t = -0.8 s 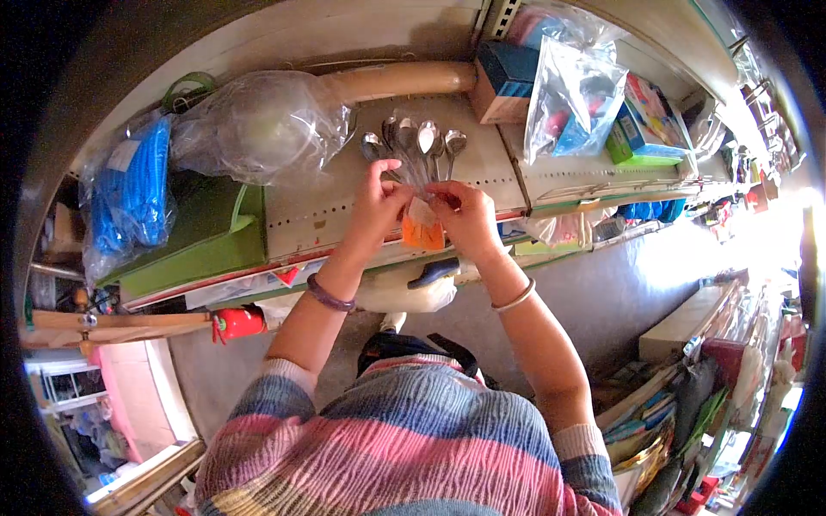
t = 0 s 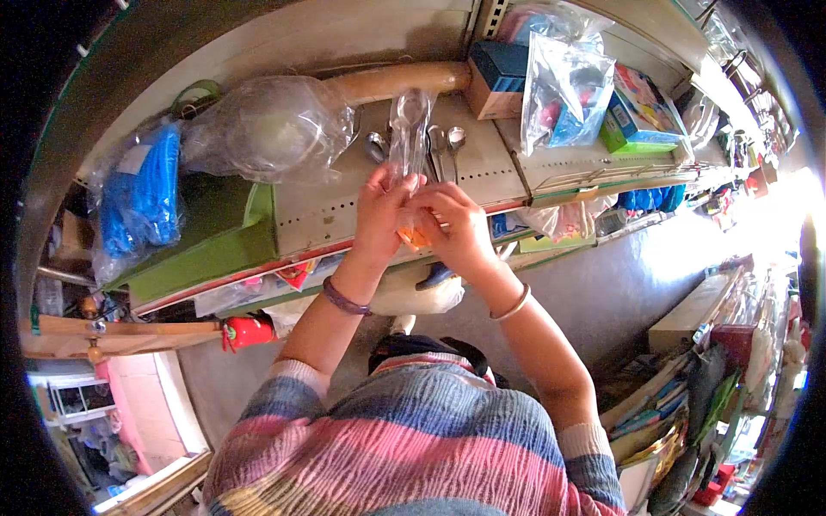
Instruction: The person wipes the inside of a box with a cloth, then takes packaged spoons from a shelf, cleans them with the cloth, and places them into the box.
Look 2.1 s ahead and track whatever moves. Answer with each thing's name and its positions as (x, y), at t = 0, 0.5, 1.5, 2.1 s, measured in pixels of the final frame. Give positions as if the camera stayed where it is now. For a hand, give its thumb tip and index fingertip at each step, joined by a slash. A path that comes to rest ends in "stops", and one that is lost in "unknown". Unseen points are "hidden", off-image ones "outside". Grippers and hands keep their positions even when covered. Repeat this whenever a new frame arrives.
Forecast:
spoon in clear plastic sleeve with orange label: (409, 157) (514, 208) (625, 441) (609, 464)
left hand: (414, 177)/(411, 171) (492, 245)/(497, 226) (616, 439)/(603, 444) (604, 460)/(592, 464)
right hand: (427, 210)/(421, 202) (533, 191)/(524, 200) outside outside

